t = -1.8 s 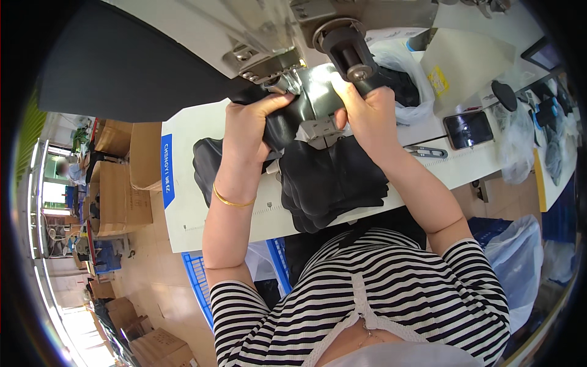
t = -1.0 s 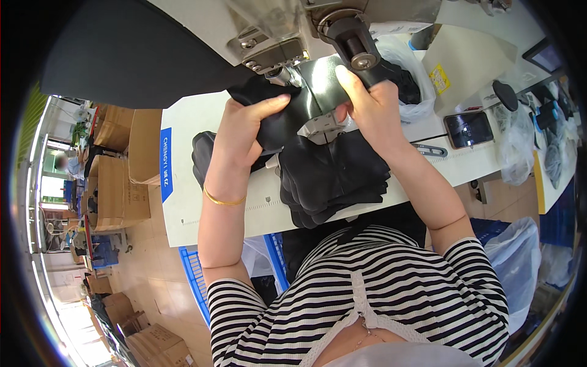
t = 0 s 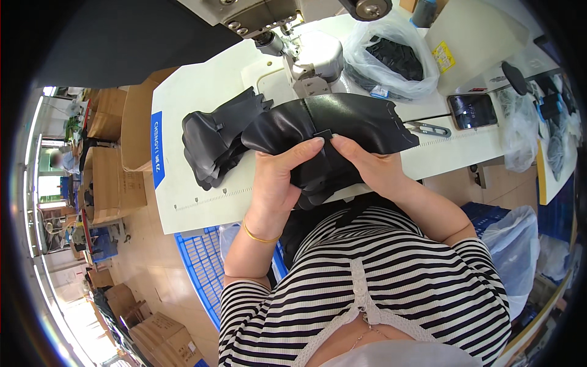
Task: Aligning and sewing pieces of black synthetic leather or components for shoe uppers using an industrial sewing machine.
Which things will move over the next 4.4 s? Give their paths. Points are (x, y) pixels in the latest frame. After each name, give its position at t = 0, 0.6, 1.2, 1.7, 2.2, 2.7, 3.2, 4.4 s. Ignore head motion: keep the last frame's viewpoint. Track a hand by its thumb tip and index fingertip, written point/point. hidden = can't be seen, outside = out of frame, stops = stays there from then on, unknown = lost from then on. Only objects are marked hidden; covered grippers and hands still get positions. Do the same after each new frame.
black leather shoe upper: (321, 127) (321, 128) (321, 129) (314, 114) (301, 74) (302, 74) (300, 70) (265, 109)
left hand: (318, 142)/(310, 122) (313, 136)/(300, 117) (318, 146)/(307, 125) (304, 127)/(294, 102) (282, 64)/(285, 61) (282, 64)/(279, 55) (276, 60)/(280, 54) (218, 119)/(217, 110)
right hand: (336, 141)/(333, 127) (337, 141)/(334, 124) (337, 149)/(334, 126) (353, 107)/(346, 103) (345, 41)/(340, 50) (348, 40)/(337, 44) (342, 38)/(332, 45) (324, 102)/(323, 110)

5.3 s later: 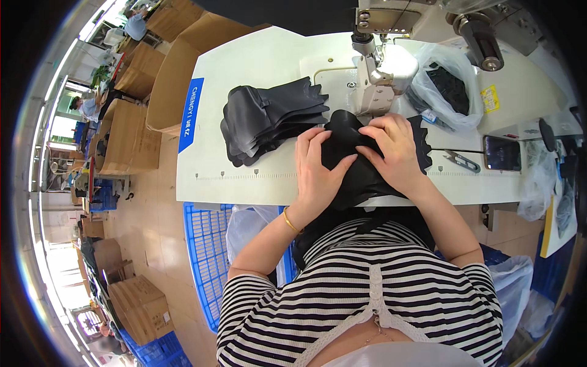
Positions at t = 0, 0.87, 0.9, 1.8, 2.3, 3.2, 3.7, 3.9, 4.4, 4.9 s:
black leather shoe upper: (365, 147) (373, 149) (372, 149) (368, 147) (372, 147) (387, 160) (388, 159) (388, 160) (390, 155) (389, 155)
small black strap tab: hidden hidden hidden (370, 156) (374, 155) (386, 175) (386, 173) (388, 176) (390, 172) (383, 166)
left hand: (347, 157)/(331, 134) (354, 141)/(347, 138) (355, 143)/(349, 139) (362, 153)/(361, 150) (368, 154)/(366, 146) (380, 173)/(377, 156) (380, 172)/(377, 151) (383, 176)/(379, 153) (385, 171)/(379, 149) (379, 162)/(371, 142)
right hand: (365, 149)/(368, 129) (450, 78)/(450, 79) (450, 79)/(450, 78) (380, 160)/(379, 154) (388, 159)/(390, 150) (394, 177)/(400, 151) (393, 175)/(399, 154) (393, 176)/(399, 154) (393, 175)/(400, 155) (419, 155)/(412, 146)

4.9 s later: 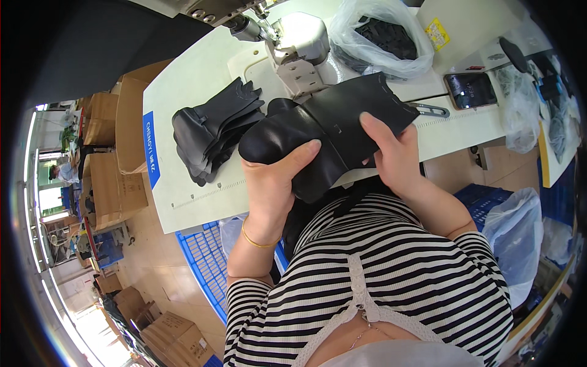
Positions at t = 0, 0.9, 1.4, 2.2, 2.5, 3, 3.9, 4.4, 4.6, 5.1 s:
black leather shoe upper: (328, 130) (291, 60) (288, 53) (288, 48) (289, 47) (292, 50) (312, 107) stops
small black strap tab: (323, 145) (280, 58) hidden hidden hidden hidden (317, 117) stops
left hand: (316, 143)/(302, 124) (269, 61)/(263, 52) (266, 45)/(265, 40) (258, 46)/(262, 41) (257, 44)/(262, 40) (256, 63)/(259, 47) (311, 122)/(301, 100) (312, 123)/(298, 104) (294, 122)/(284, 103) (312, 124)/(297, 103)
right hand: (363, 119)/(354, 111) (324, 40)/(318, 46) (323, 25)/(314, 35) (316, 20)/(315, 33) (316, 18)/(313, 32) (321, 21)/(314, 31) (330, 122)/(323, 106) stops

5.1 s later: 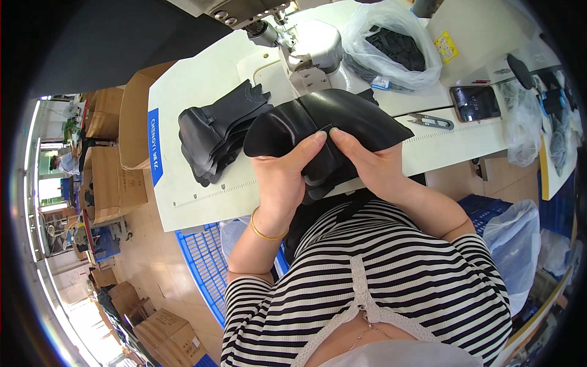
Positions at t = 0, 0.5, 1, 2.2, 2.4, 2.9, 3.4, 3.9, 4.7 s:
black leather shoe upper: (323, 121) (308, 83) (307, 68) (302, 66) (302, 66) (301, 62) (300, 56) (299, 60) (289, 112)
small black strap tab: (327, 131) (297, 84) (291, 68) hidden hidden hidden hidden hidden (280, 116)
left hand: (321, 135)/(307, 113) (285, 87)/(280, 71) (280, 70)/(280, 62) (280, 53)/(274, 46) (277, 55)/(273, 43) (279, 54)/(273, 44) (274, 53)/(271, 46) (263, 50)/(266, 44) (236, 116)/(236, 108)
right hand: (338, 135)/(331, 117) (353, 60)/(345, 63) (355, 47)/(345, 55) (348, 29)/(337, 29) (347, 29)/(336, 29) (347, 29)/(336, 30) (344, 24)/(335, 27) (344, 25)/(335, 26) (335, 93)/(328, 100)

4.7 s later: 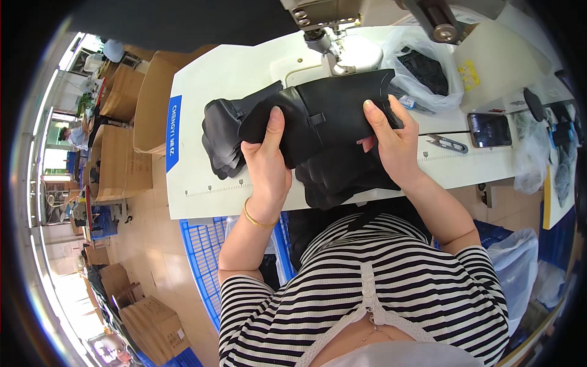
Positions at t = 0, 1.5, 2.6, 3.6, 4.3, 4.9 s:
black leather shoe upper: (319, 117) (246, 117) stops
black leather shoe upper: (344, 170) (342, 146) (344, 149) (342, 149) (342, 142) (367, 156)
small black strap tab: (316, 119) hidden (248, 116) stops
small black strap tab: hidden (378, 88) (349, 143) (358, 139) (331, 145) (355, 171)
left hand: (273, 113)/(273, 104) (330, 147)/(331, 142) (324, 144)/(323, 140) (316, 137)/(320, 139) (329, 145)/(323, 135) (351, 170)/(344, 151)
right hand: (370, 105)/(361, 111) (385, 100)/(387, 93) (366, 163)/(368, 157) (368, 135)/(365, 137) (368, 175)/(367, 183) (379, 162)/(374, 144)

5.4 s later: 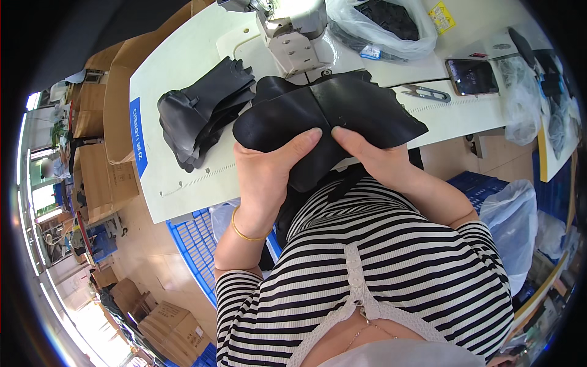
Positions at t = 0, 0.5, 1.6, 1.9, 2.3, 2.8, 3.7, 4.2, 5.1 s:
black leather shoe upper: (326, 117) (328, 114) (330, 117) (326, 113) (299, 72) (286, 45) (282, 22) (281, 23) (283, 28)
small black strap tab: (326, 131) (321, 130) (330, 131) (323, 125) (293, 78) (279, 48) hidden hidden hidden
left hand: (317, 136)/(304, 110) (291, 113)/(289, 99) (320, 131)/(308, 100) (316, 126)/(302, 96) (281, 81)/(274, 62) (266, 49)/(260, 34) (259, 19)/(254, 11) (255, 18)/(254, 13) (250, 41)/(249, 26)
right hand: (340, 131)/(334, 111) (337, 133)/(334, 109) (338, 135)/(336, 117) (346, 117)/(343, 102) (353, 52)/(343, 41) (336, 17)/(329, 22) outside outside outside/(322, 3)

